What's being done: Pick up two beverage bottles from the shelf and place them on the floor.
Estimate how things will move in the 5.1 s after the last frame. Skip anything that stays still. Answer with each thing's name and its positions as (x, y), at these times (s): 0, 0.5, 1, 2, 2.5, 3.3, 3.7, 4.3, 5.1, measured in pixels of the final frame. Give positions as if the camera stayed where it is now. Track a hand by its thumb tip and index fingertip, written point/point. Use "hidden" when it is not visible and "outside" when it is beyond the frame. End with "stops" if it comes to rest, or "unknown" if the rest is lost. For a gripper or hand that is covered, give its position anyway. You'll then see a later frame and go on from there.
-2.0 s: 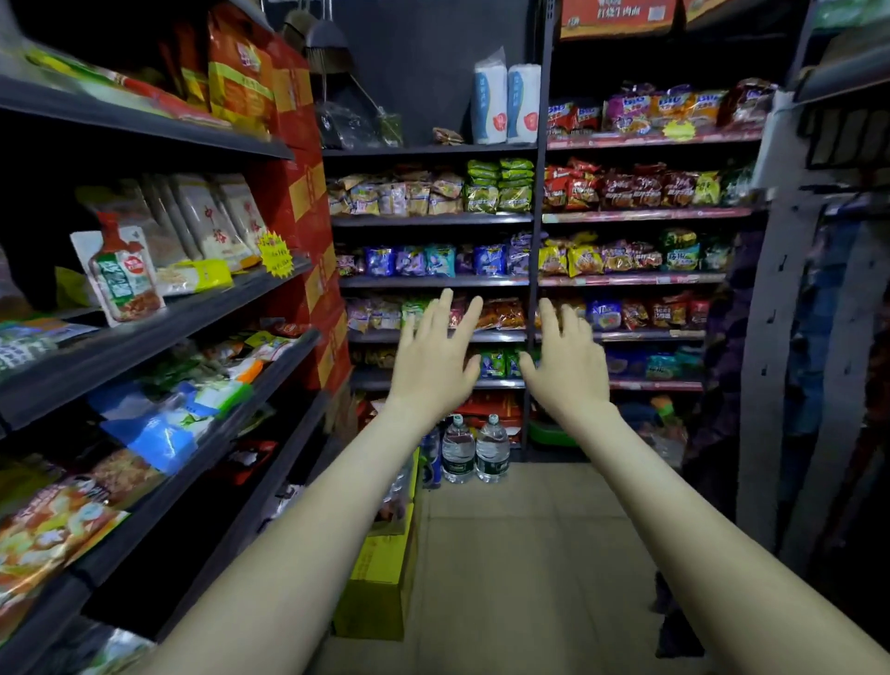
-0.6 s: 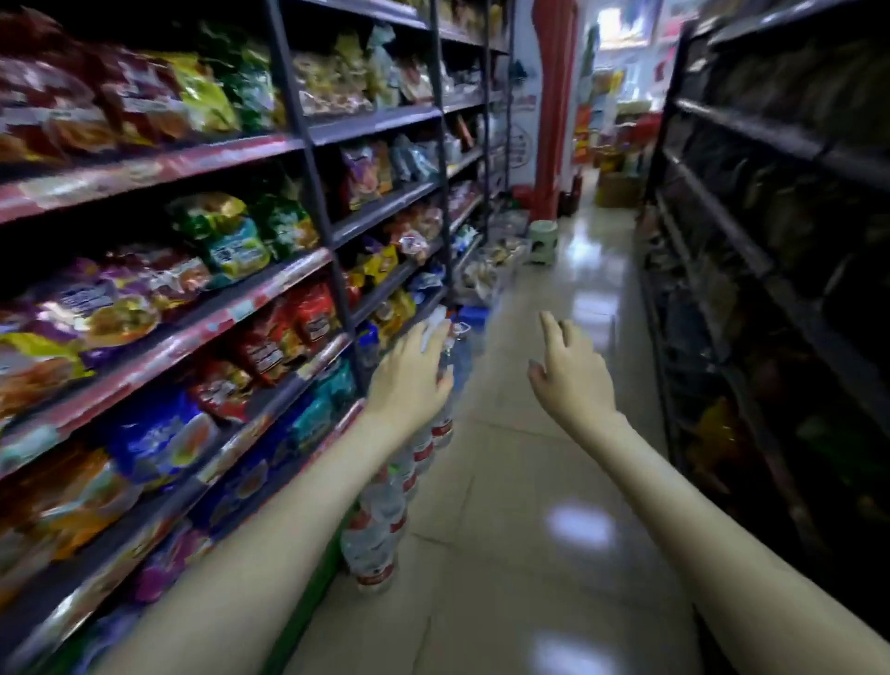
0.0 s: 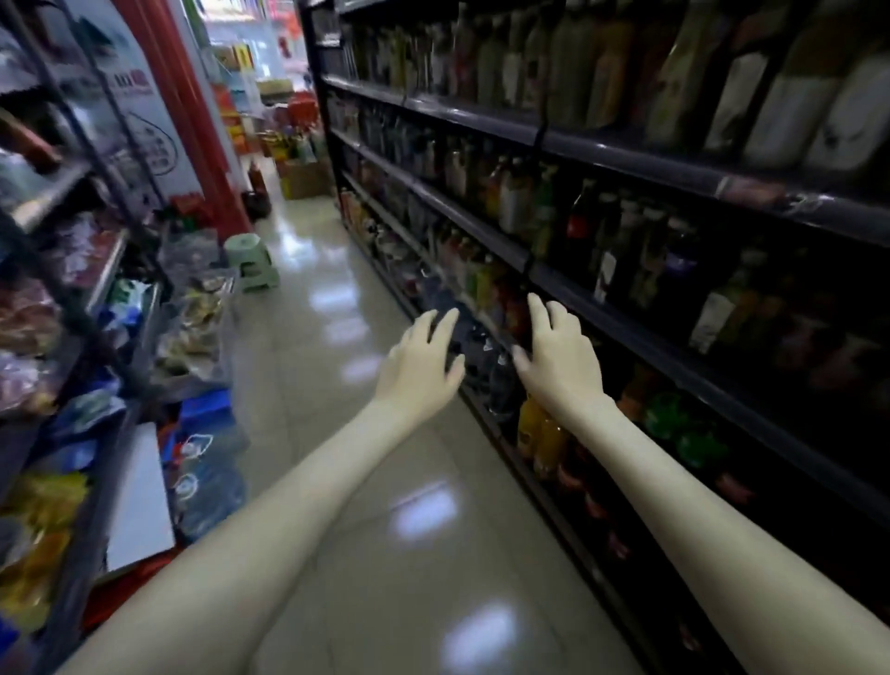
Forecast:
pale yellow-green drink bottle with white cap: hidden hidden hidden (378, 64) (378, 64) (354, 61) (351, 63) (341, 72) (330, 142)
dark drink bottle with blue label: hidden hidden hidden (376, 60) (376, 60) (376, 60) (376, 60) (362, 60) (342, 146)
left hand: (459, 352)/(452, 304) (323, 195)/(320, 171) (314, 132)/(313, 114) (324, 79)/(324, 65) (353, 70)/(353, 53) (337, 49)/(342, 41) (341, 44)/(347, 45) (335, 54)/(342, 52) (333, 139)/(337, 137)
right hand: (517, 345)/(537, 294) (359, 198)/(369, 168) (339, 129)/(348, 107) (343, 76)/(348, 60) (365, 69)/(368, 49) (352, 70)/(344, 47) (363, 47)/(363, 29) (357, 59)/(359, 41) (337, 142)/(346, 137)

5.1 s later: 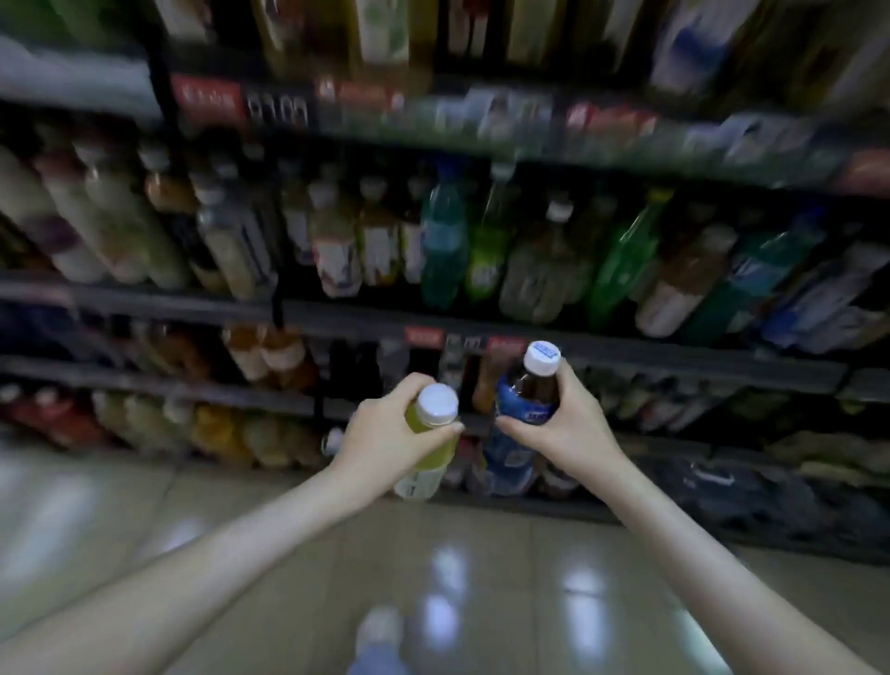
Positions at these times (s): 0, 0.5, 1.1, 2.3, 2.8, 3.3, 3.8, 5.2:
pale yellow-green drink bottle with white cap: (428, 444) (417, 566) (412, 626) stops
dark drink bottle with blue label: (520, 418) (476, 551) (452, 623) stops
short tea bottle with white and blue label: outside outside outside outside outside outside outside (525, 625)
amber tea bottle with white label and cap: outside outside outside outside outside outside outside (571, 626)

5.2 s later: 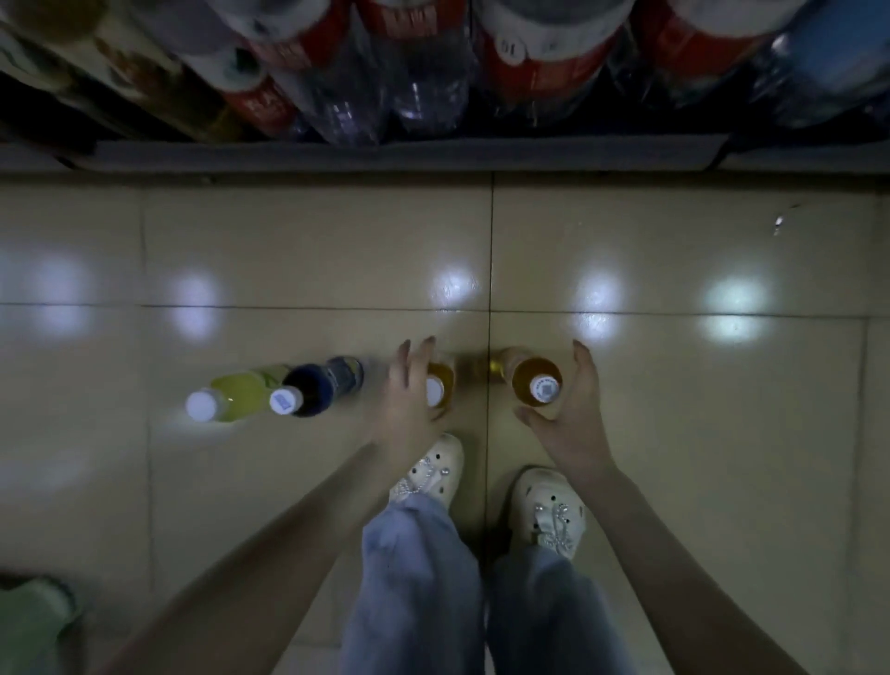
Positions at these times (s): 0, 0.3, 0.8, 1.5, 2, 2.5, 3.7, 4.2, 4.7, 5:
slim citrus juice bottle with wide white cap: hidden hidden hidden hidden hidden hidden hidden (840, 370) (632, 381) (654, 397)
short tea bottle with green fruit label: hidden hidden hidden hidden hidden hidden hidden (874, 429) (682, 380) (726, 395)
left hand: (458, 406)/(439, 332) (515, 359)/(477, 170) unknown
right hand: (516, 410)/(567, 340) (598, 407)/(675, 266) unknown

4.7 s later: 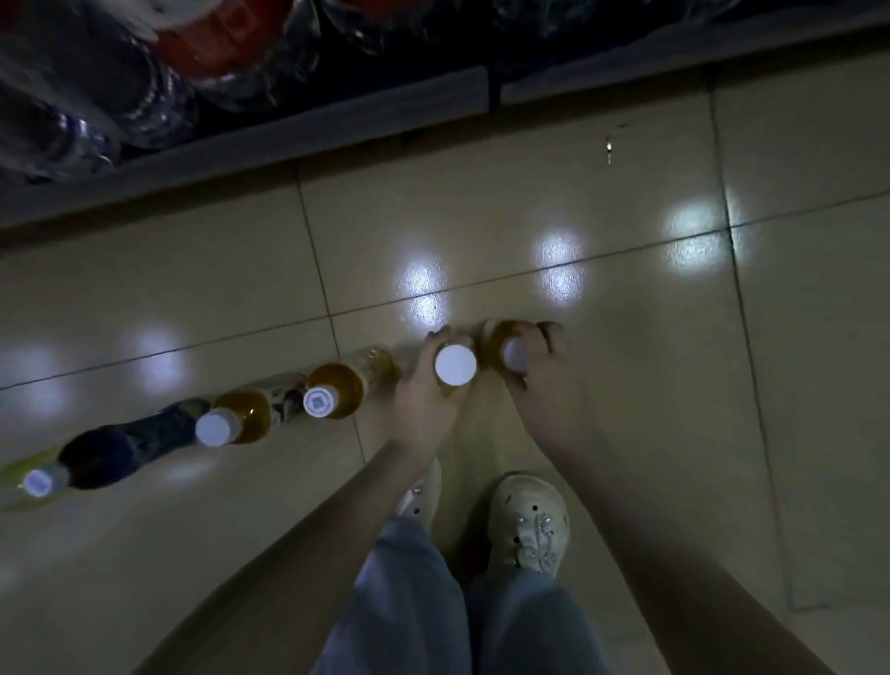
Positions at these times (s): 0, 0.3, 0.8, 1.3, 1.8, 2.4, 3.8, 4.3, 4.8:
left hand: (474, 377)/(446, 330) (466, 413)/(418, 302) unknown
right hand: (507, 375)/(519, 329) (524, 397)/(563, 307) unknown

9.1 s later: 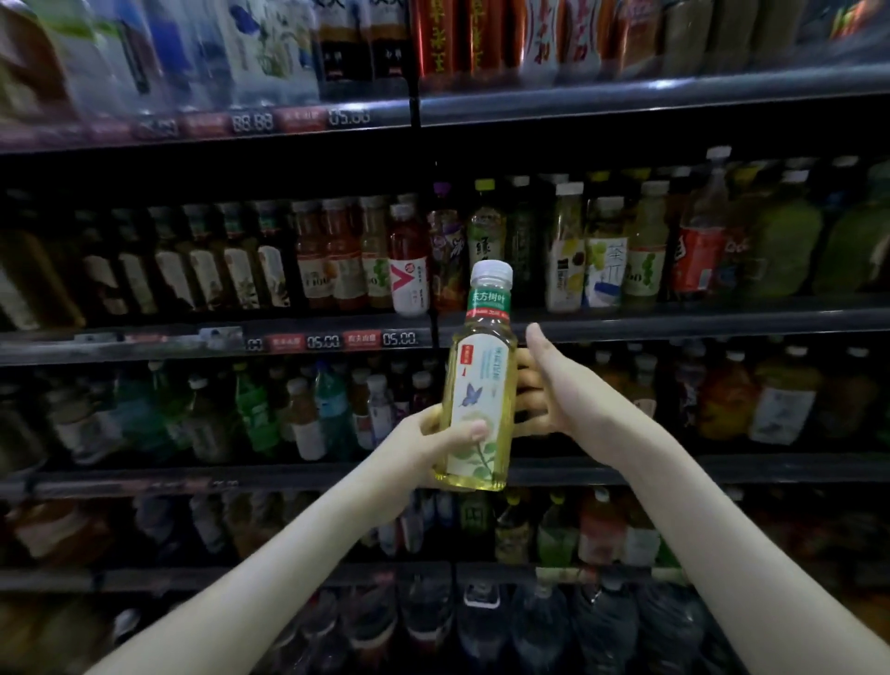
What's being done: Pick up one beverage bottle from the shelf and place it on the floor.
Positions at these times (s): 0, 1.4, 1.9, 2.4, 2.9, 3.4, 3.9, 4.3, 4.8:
square tea bottle with green neck and butterfly label: (478, 383) (222, 266) (161, 267) (109, 267) (98, 265) hidden hidden hidden hidden
left hand: (494, 434)/(488, 416) (168, 328)/(177, 334) (170, 310)/(149, 273) (143, 291)/(99, 262) (170, 290)/(126, 260) (460, 307)/(453, 275) (748, 308)/(739, 262) (673, 257)/(662, 213) (636, 278)/(634, 229)
right hand: (520, 324)/(480, 364) (202, 273)/(244, 261) (144, 277)/(193, 263) (205, 289)/(211, 271) (247, 289)/(258, 273) (501, 301)/(513, 270) (871, 340)/outside (820, 299)/(825, 255) (743, 275)/(746, 229)

